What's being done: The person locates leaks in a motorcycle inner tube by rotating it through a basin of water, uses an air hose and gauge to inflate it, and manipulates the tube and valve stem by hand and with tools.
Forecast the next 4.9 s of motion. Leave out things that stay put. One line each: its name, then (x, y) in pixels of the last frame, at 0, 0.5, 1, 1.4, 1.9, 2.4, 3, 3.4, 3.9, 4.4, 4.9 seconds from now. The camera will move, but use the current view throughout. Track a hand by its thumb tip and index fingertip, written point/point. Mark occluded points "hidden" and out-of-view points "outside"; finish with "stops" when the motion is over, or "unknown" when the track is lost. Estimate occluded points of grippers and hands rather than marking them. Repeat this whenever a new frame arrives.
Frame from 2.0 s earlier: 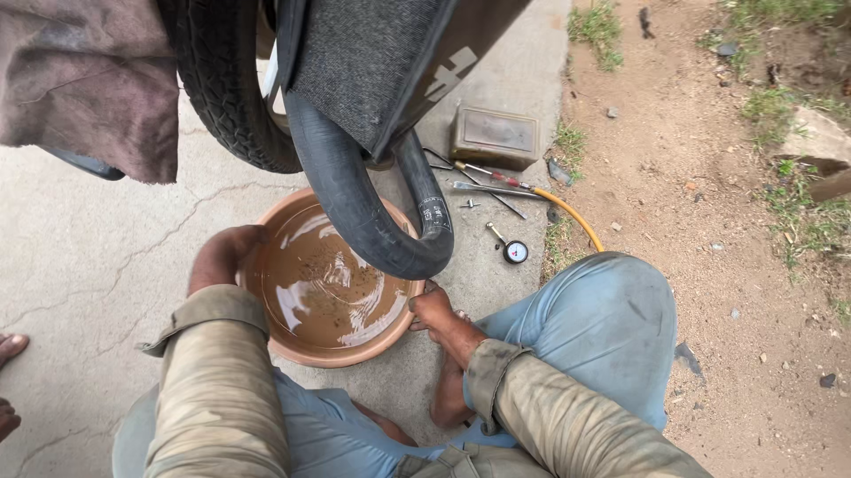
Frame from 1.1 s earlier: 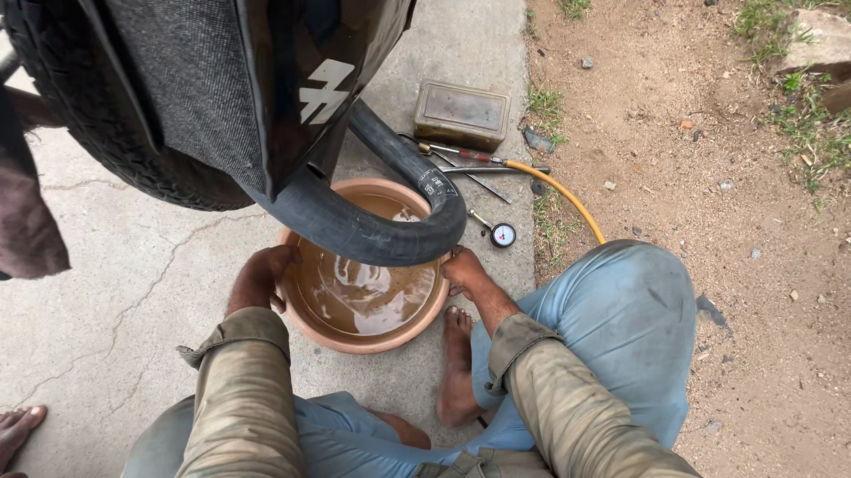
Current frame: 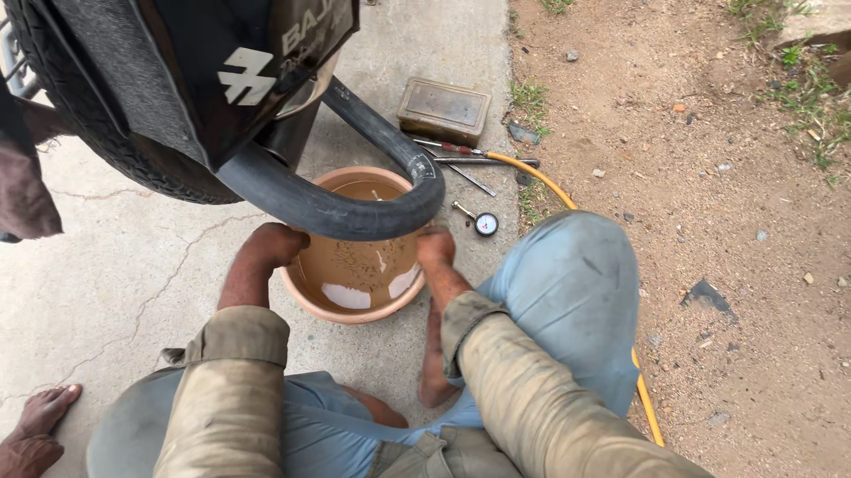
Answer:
terracotta-colored plastic basin: (356, 248) (352, 240) (324, 246) (331, 247) (324, 233) (340, 262) stops
black rubber inner tube: (339, 215) (390, 204) (380, 197) (323, 246) (358, 222) (371, 222) (362, 232) (355, 245) (379, 232) (378, 220) (312, 261)
left hand: (310, 239)/(301, 238) (332, 198)/(318, 197) (337, 210)/(324, 190) (357, 326)/(344, 315) (301, 315)/(278, 279) (318, 316)/(299, 287) (335, 321)/(313, 299) (327, 328)/(303, 306) (349, 311)/(322, 290) (360, 284)/(329, 243) (310, 308)/(270, 240)
right hand: (416, 234)/(422, 229) (324, 267)/(325, 262) (344, 265)/(346, 264) (372, 252)/(371, 250) (389, 225)/(389, 222) (686, 203)/(677, 205) (642, 398)/(639, 389) (643, 400)/(645, 396) (628, 349)/(633, 348) (572, 168)/(564, 167) (413, 185)/(401, 182)

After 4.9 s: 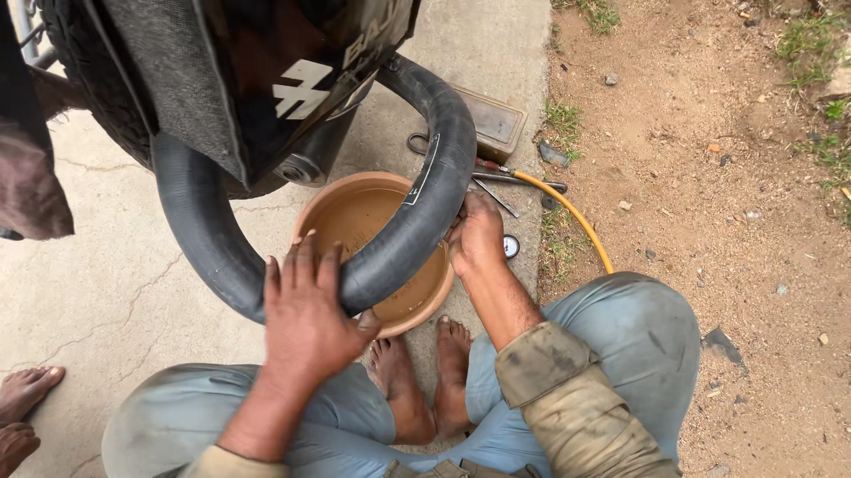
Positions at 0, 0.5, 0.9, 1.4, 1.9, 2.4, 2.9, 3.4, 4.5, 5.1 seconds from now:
black rubber inner tube: (386, 263) (380, 212) (380, 205) (386, 207) (392, 199) (397, 181) (396, 180) (405, 167) (407, 186) (395, 258)
small yellowish twig: hidden hidden (421, 217) (408, 225) (403, 222) (491, 172) (442, 193) (416, 200) (413, 214) hidden
left hand: (368, 306)/(340, 235) (368, 252)/(352, 177) (374, 248)/(361, 170) (385, 245)/(371, 181) (385, 244)/(378, 180) (380, 238)/(403, 202) (382, 231)/(401, 196) (392, 223)/(391, 169) (389, 230)/(385, 168) (392, 288)/(379, 253)
right hand: (467, 193)/(456, 189) (445, 207)/(446, 205) (433, 223)/(426, 215) (414, 232)/(414, 221) (411, 227)/(410, 215) (505, 174)/(503, 167) (454, 198)/(449, 190) (423, 206)/(423, 200) (460, 189)/(446, 190) (509, 192)/(502, 193)

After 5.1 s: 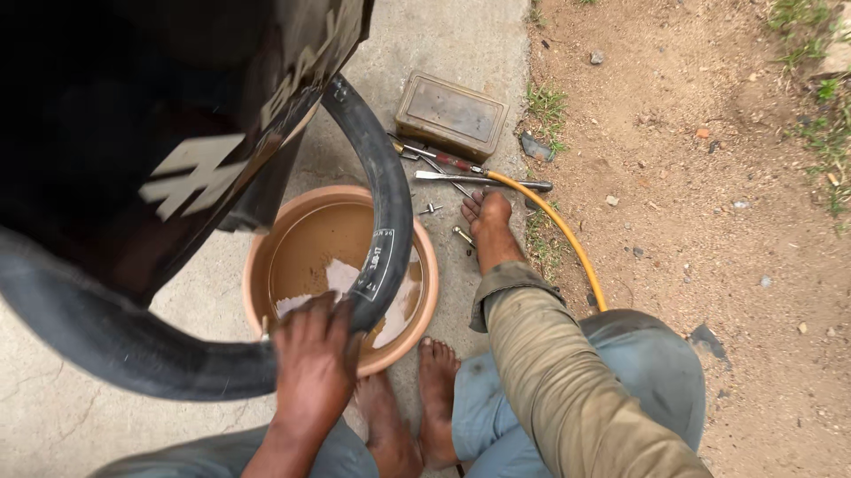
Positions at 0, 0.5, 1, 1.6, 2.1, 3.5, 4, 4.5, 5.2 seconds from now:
black rubber inner tube: (359, 305) (341, 325) (312, 321) (326, 307) (321, 313) (329, 307) (308, 316) (328, 313) (335, 317)
yellow air hose with inflator nozzle: (552, 214) (555, 213) (579, 185) (398, 147) (323, 139) (354, 133) (550, 143) (472, 330) (472, 330)
left hand: (357, 341)/(339, 302) (288, 360)/(241, 339) (284, 328)/(264, 313) (314, 302)/(290, 290) (304, 303)/(288, 295) (292, 282)/(301, 305) (287, 299)/(278, 303) (292, 308)/(287, 305) (287, 332)/(239, 291)
right hand: (488, 188)/(481, 189) (505, 181)/(498, 190) (540, 145)/(535, 154) (332, 131)/(338, 130) (314, 124)/(319, 122) (298, 138)/(305, 125) (502, 171)/(505, 177) (480, 255)/(489, 252) (379, 272)/(392, 241)

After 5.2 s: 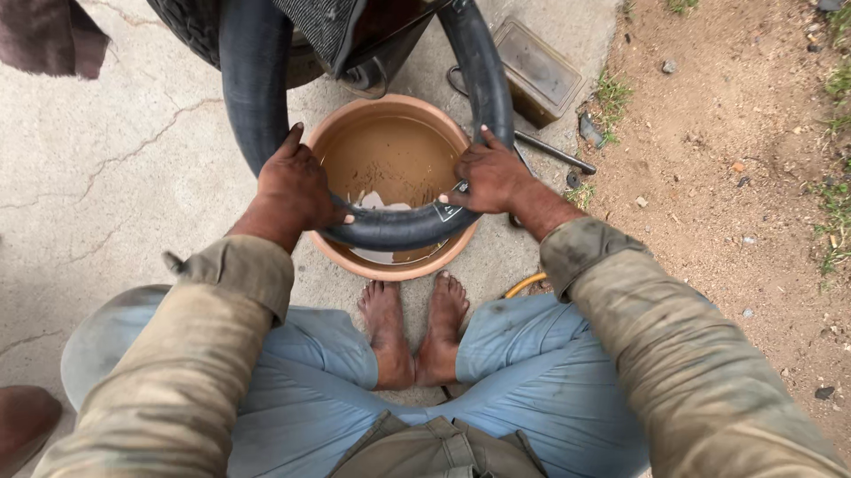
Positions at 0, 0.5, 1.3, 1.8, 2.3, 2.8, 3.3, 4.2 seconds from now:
black rubber inner tube: (392, 228) (388, 221) (413, 218) (409, 212) (406, 213) (394, 210) (387, 227) (421, 119)
left hand: (348, 225)/(311, 173) (334, 227)/(330, 184) (365, 195)/(353, 159) (366, 163)/(362, 157) (367, 165)/(358, 156) (350, 171)/(344, 153) (346, 253)/(362, 198) (336, 179)/(304, 93)
right hand: (447, 199)/(462, 178) (436, 234)/(433, 190) (505, 231)/(452, 217) (473, 227)/(438, 217) (462, 232)/(430, 221) (463, 225)/(428, 210) (460, 222)/(434, 197) (500, 130)/(543, 61)

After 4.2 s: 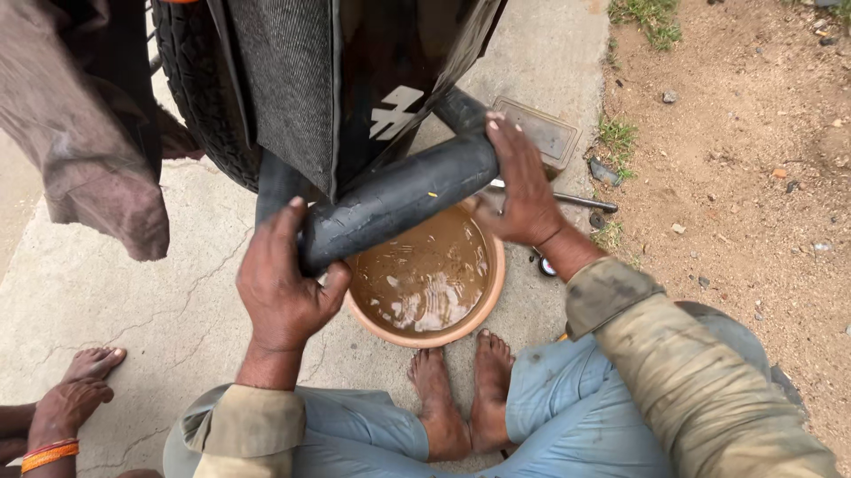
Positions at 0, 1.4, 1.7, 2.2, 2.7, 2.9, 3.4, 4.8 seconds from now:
black rubber inner tube: (399, 197) (414, 263) (414, 266) (413, 262) (413, 261) (411, 259) (407, 262) (410, 305)
left hand: (336, 259)/(298, 204) (381, 285)/(374, 275) (382, 290)/(376, 280) (360, 301)/(371, 283) (377, 290)/(374, 279) (376, 292)/(375, 279) (377, 291)/(369, 278) (358, 285)/(289, 266)
right hand: (478, 185)/(494, 126) (455, 250)/(456, 239) (460, 253)/(459, 242) (454, 249)/(458, 239) (458, 251)/(457, 237) (454, 248)/(453, 235) (443, 241)/(442, 232) (441, 149)/(432, 129)

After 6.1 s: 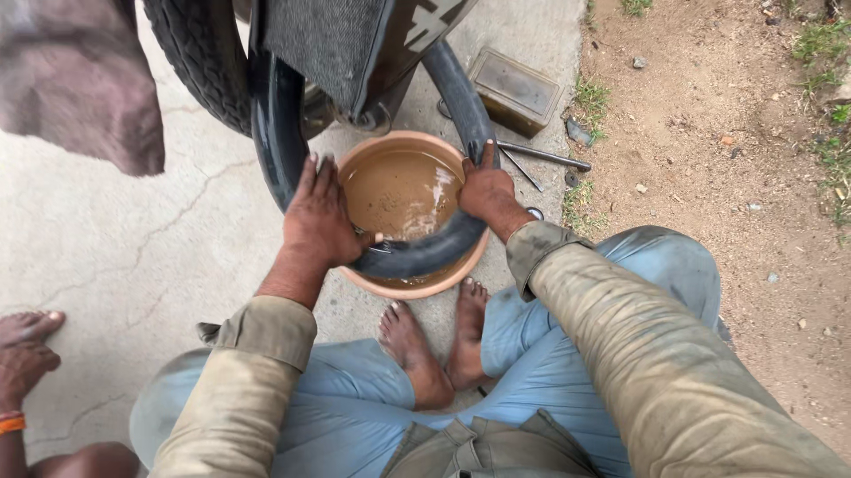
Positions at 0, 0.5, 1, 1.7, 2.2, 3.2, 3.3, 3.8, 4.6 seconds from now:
black rubber inner tube: (412, 258) (408, 233) (412, 224) (414, 224) (413, 226) (403, 245) (401, 246) (389, 253) (407, 256)
left hand: (366, 227)/(338, 170) (353, 220)/(343, 209) (363, 213)/(355, 208) (373, 209)/(366, 203) (370, 209)/(363, 204) (361, 253)/(350, 221) (348, 247)/(342, 203) (349, 226)/(265, 193) (317, 96)/(267, 63)
right hand: (466, 190)/(469, 158) (471, 206)/(463, 172) (463, 208)/(457, 182) (453, 192)/(451, 186) (448, 191)/(448, 185) (442, 229)/(435, 202) (441, 229)/(434, 202) (429, 120)/(426, 76) (478, 175)/(474, 161)

